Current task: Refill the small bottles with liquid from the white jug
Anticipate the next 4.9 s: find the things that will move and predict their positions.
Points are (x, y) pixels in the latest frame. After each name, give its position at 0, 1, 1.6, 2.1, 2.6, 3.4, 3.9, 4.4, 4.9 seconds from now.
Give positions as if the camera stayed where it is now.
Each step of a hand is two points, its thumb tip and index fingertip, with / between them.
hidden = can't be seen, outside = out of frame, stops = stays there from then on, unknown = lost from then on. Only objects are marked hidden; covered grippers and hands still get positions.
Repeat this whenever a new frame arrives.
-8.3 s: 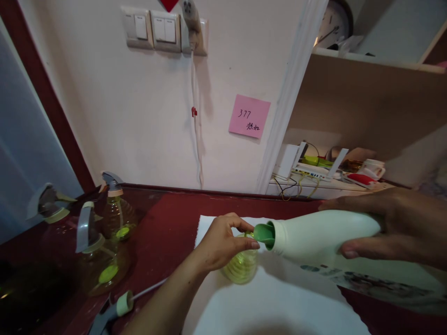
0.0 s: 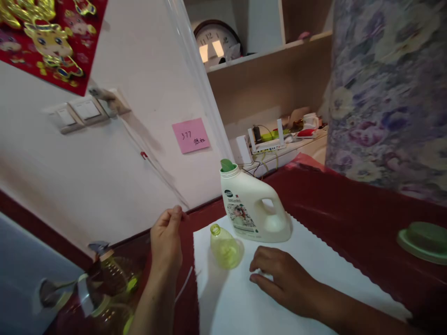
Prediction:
grey spray head with tube: hidden outside (135, 308) (121, 268) (146, 207) (198, 216) (213, 218) (211, 222) (215, 222)
left hand: (178, 207)/(183, 219) outside/(154, 317) unknown
right hand: (255, 271)/(250, 270) (261, 294)/(259, 301) (261, 292)/(258, 298) (263, 291)/(258, 299) (265, 293)/(258, 298) (214, 245)/(214, 228) unknown

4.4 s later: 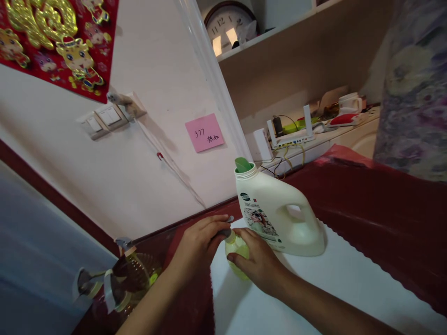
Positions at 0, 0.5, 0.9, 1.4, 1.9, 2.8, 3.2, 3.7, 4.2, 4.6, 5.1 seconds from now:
small yellow ribbed bottle: (237, 255) (239, 263) (238, 261) (244, 266) (245, 266) (246, 265) (246, 264) (245, 262) (244, 268) (244, 267) (244, 263)
left hand: (223, 233)/(232, 227) (225, 233)/(237, 228) (213, 270)/(219, 264) (230, 254)/(225, 236) (236, 243)/(231, 232) (237, 242)/(234, 235) (237, 244)/(233, 235) (236, 241)/(233, 235) (234, 240)/(234, 232) (234, 238)/(232, 235) (237, 238)/(232, 235)
right hand: (232, 255)/(229, 235) (229, 240)/(223, 231) (229, 238)/(231, 239) (228, 242)/(231, 235) (227, 243)/(231, 234) (240, 237)/(243, 227) (244, 238)/(245, 225) (217, 231)/(218, 229) (218, 233)/(220, 230) stops

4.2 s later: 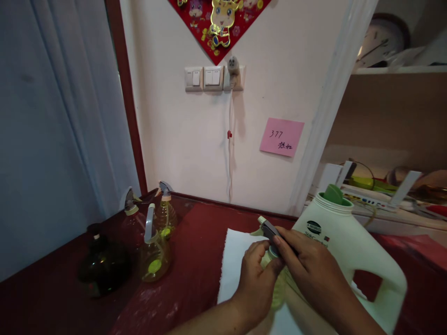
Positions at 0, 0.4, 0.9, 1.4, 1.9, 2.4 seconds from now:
small yellow ribbed bottle: (275, 287) (275, 285) (275, 281) (273, 270) (272, 270) (278, 282)

